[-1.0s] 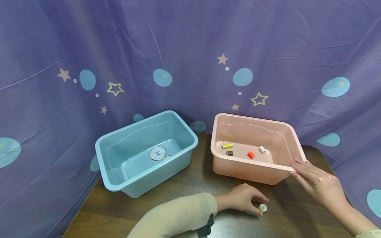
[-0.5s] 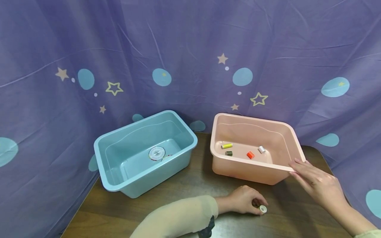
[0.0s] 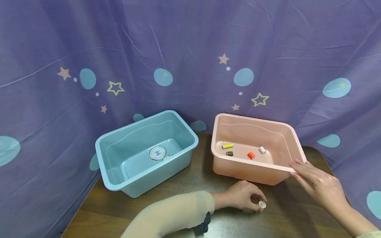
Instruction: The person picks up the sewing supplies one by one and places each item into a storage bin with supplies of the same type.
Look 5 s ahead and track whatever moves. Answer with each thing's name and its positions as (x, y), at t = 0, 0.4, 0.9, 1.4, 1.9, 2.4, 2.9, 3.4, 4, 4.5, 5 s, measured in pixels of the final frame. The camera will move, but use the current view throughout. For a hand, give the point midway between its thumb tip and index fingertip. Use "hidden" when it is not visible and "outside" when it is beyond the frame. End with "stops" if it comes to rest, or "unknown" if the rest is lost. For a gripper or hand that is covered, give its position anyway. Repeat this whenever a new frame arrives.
cream thread spool: (262, 205) (259, 199) (259, 194) (264, 178) (265, 151) (270, 134) (268, 126) (269, 125) (267, 130) (268, 136) (257, 157)
left hand: (260, 206) (256, 200) (257, 195) (261, 180) (262, 151) (267, 134) (266, 126) (265, 124) (263, 130) (264, 135) (263, 140)

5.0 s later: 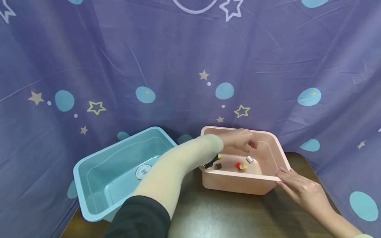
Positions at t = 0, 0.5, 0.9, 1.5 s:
left hand: (248, 149) (245, 149) (237, 144) (225, 141)

